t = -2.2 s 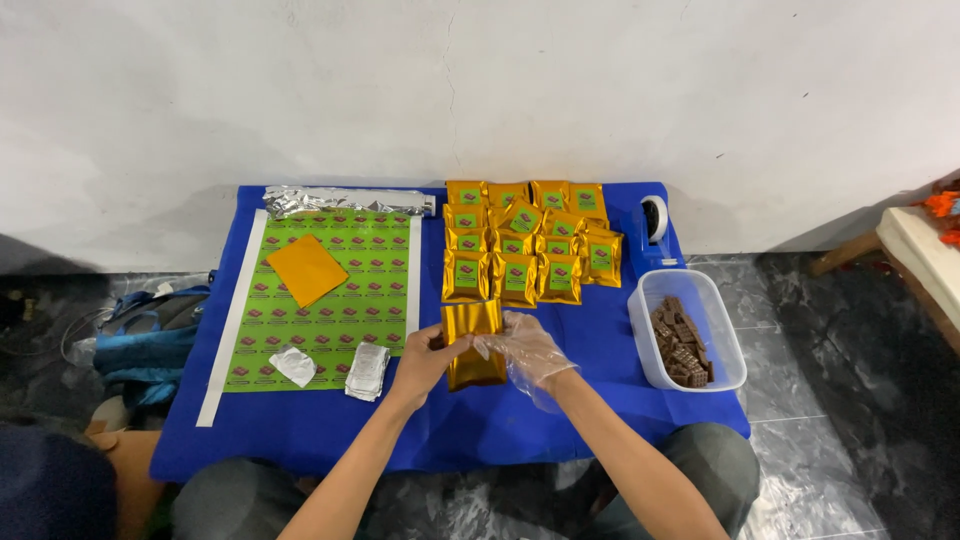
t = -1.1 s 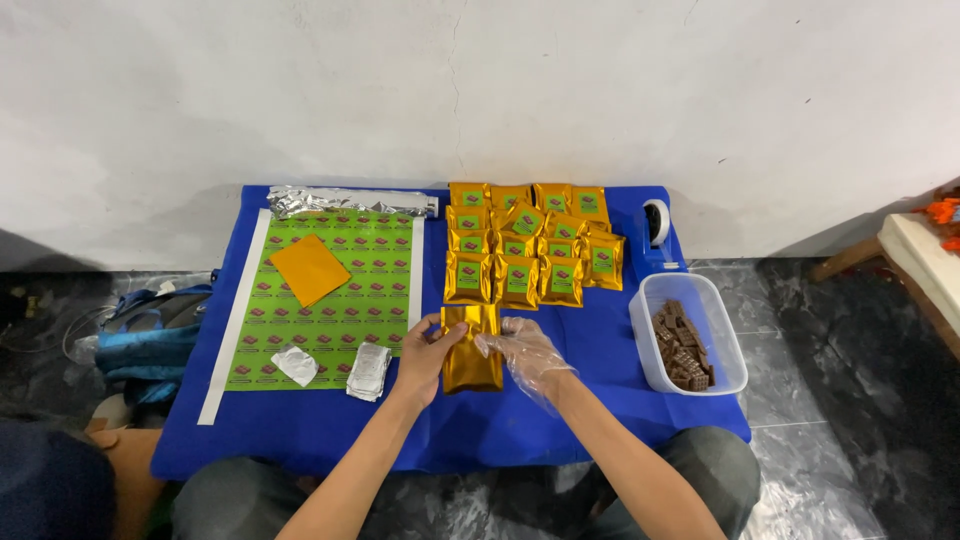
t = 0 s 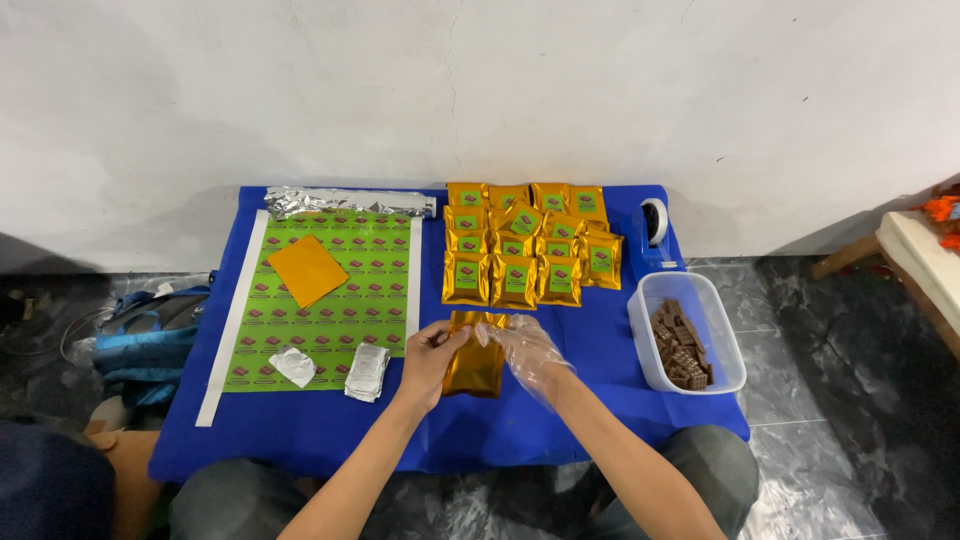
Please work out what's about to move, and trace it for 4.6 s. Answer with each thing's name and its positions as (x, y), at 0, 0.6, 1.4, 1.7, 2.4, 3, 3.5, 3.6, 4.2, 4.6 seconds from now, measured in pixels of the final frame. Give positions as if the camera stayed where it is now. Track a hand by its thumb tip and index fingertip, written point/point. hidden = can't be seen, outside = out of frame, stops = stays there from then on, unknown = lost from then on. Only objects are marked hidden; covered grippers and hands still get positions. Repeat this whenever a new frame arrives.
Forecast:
left hand: (477, 330)/(474, 329) (464, 320)/(468, 330) (488, 335)/(480, 329) (486, 333)/(481, 328) (481, 331)/(475, 338) (464, 326)/(470, 326) (453, 321)/(470, 322) (451, 320)/(467, 324) (471, 336)/(476, 329) (460, 323)/(470, 321)

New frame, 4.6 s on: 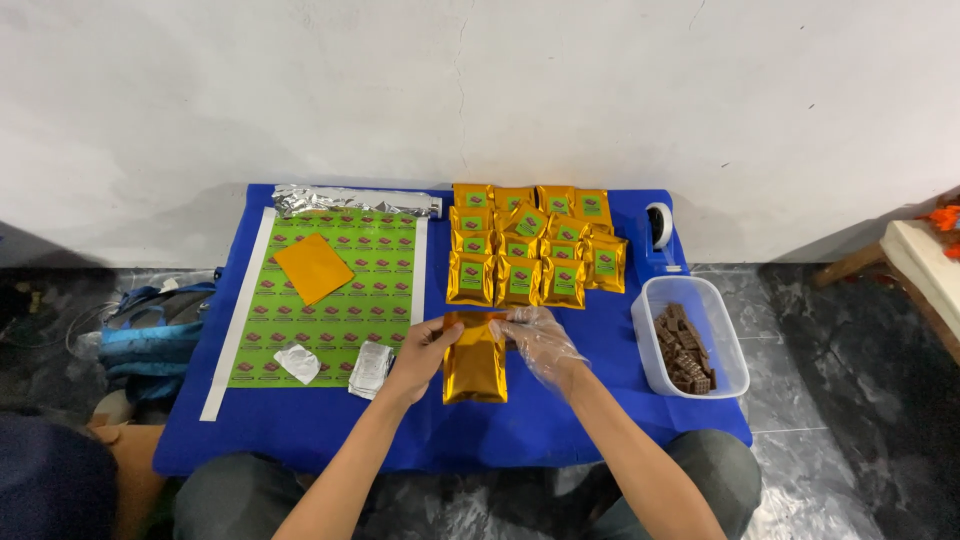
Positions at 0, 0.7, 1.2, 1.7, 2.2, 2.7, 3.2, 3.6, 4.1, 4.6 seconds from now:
left hand: (464, 323)/(474, 320) (485, 337)/(480, 328) (461, 327)/(469, 320) (447, 326)/(468, 322) (445, 329)/(470, 325) (446, 327)/(469, 327) (460, 324)/(458, 314) (466, 328)/(464, 312) stops
right hand: (472, 322)/(489, 318) (483, 334)/(494, 335) (473, 328)/(482, 338) (485, 325)/(479, 315) (479, 333)/(473, 314) (479, 335)/(476, 324) (484, 332)/(485, 315) (474, 317)/(482, 317) (477, 325)/(482, 323) (491, 316)/(491, 317)

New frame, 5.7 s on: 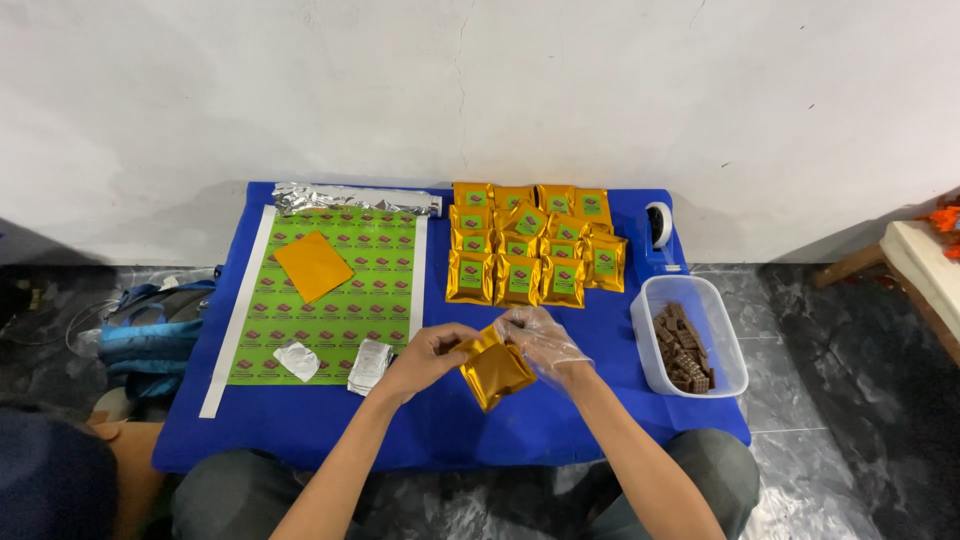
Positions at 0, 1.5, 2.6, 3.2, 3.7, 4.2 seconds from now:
gold foil pouch with green label: (495, 368) (486, 338) (487, 334) (487, 334) (480, 331) (483, 325)
left hand: (467, 356)/(485, 336) (468, 357)/(475, 304) (476, 360)/(484, 318) (472, 356)/(485, 317) (467, 350)/(474, 312) (472, 342)/(479, 307)
right hand: (491, 319)/(489, 325) (469, 318)/(482, 316) (464, 340)/(495, 304) (462, 333)/(492, 305) (607, 256)/(581, 266) (703, 257)/(695, 253)

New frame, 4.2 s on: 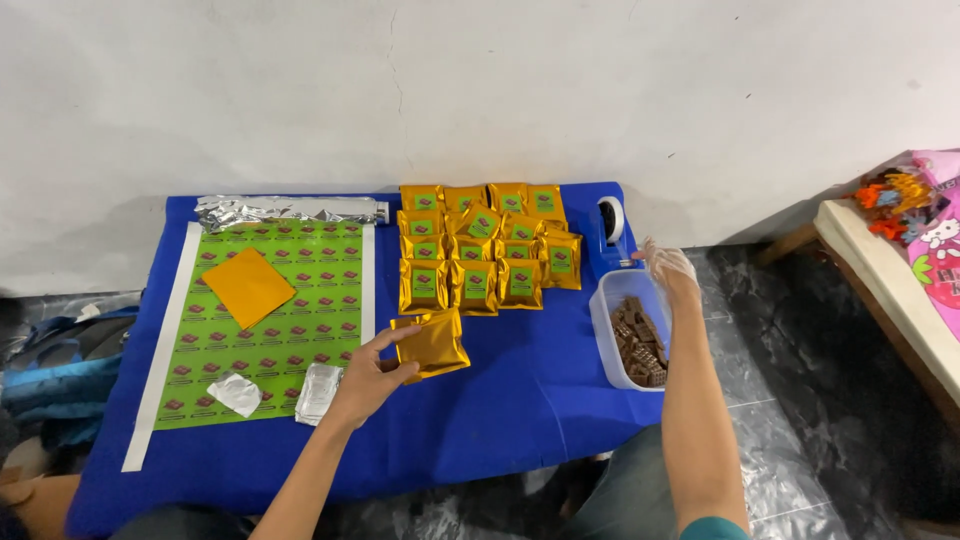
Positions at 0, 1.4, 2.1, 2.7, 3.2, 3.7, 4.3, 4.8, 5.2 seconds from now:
right hand: (653, 251)/(646, 247) (617, 251)/(633, 266) (633, 248)/(636, 251) (621, 273)/(643, 284) (616, 279)/(639, 288) (648, 282)/(639, 276) (630, 268)/(638, 268) (550, 264)/(528, 248) (497, 299)/(481, 285)

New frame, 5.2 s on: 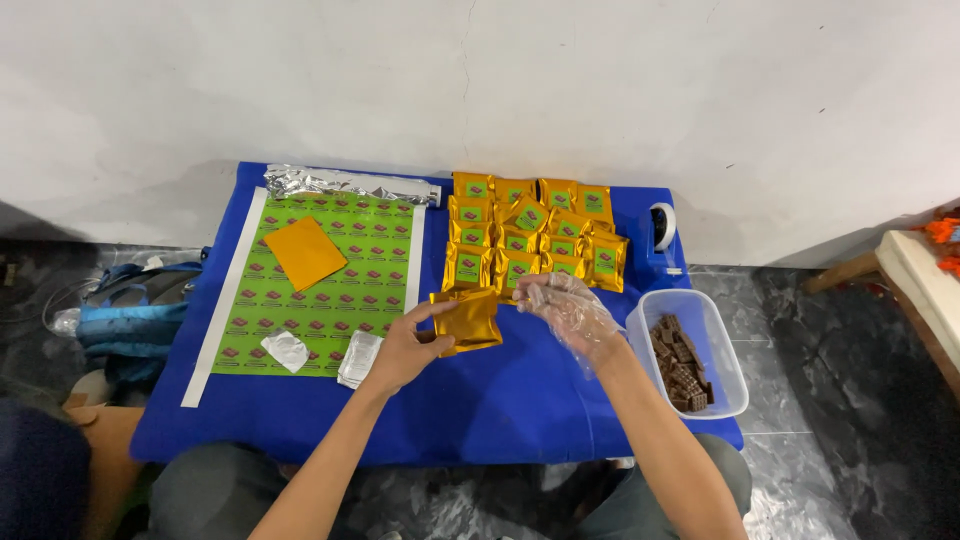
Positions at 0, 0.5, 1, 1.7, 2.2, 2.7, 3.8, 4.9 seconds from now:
gold foil pouch with green label: (466, 321) (468, 322) (473, 329) (483, 339) (482, 341) (481, 339) (474, 334) (474, 323)
left hand: (453, 339)/(461, 302) (455, 338)/(464, 302) (459, 344)/(471, 309) (474, 362)/(485, 329) (474, 361)/(487, 326) (476, 363)/(486, 324) (473, 359)/(484, 318) (464, 346)/(467, 302)
right hand: (540, 291)/(525, 276) (512, 315)/(507, 308) (484, 342)/(480, 341) (478, 354)/(482, 355) (478, 351)/(478, 357) (482, 351)/(492, 356) (472, 344)/(492, 345) (460, 334)/(481, 325)

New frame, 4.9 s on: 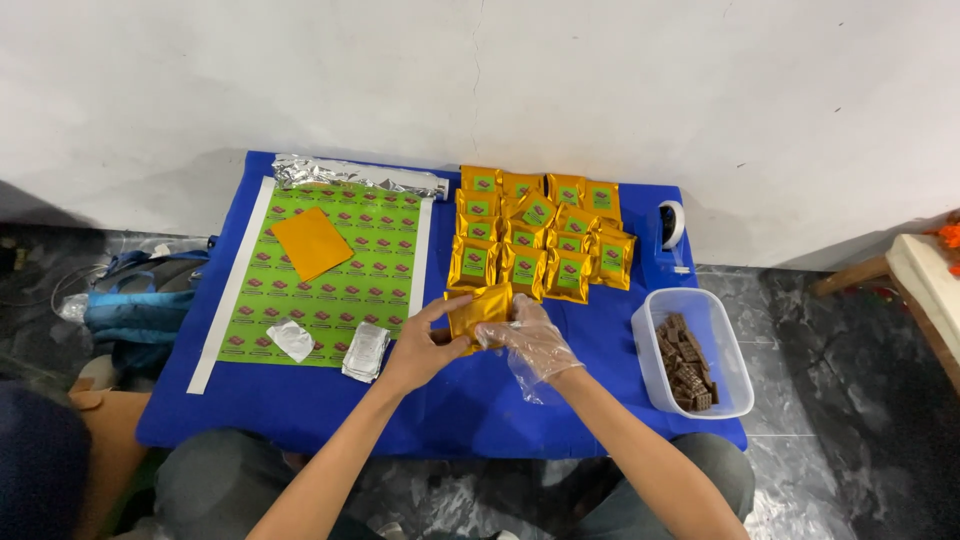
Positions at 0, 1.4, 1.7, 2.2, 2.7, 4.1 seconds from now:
gold foil pouch with green label: (480, 318) (477, 315) (474, 314) (473, 342) stops
left hand: (470, 340)/(474, 296) (466, 317)/(465, 312) (461, 317)/(456, 301) (464, 327)/(464, 312) (455, 310)/(453, 302) (453, 313)/(459, 318)
right hand: (466, 328)/(487, 320) (457, 331)/(483, 309) (466, 325)/(491, 297) (471, 319)/(481, 307) (482, 309)/(494, 311) (485, 299)/(488, 312)

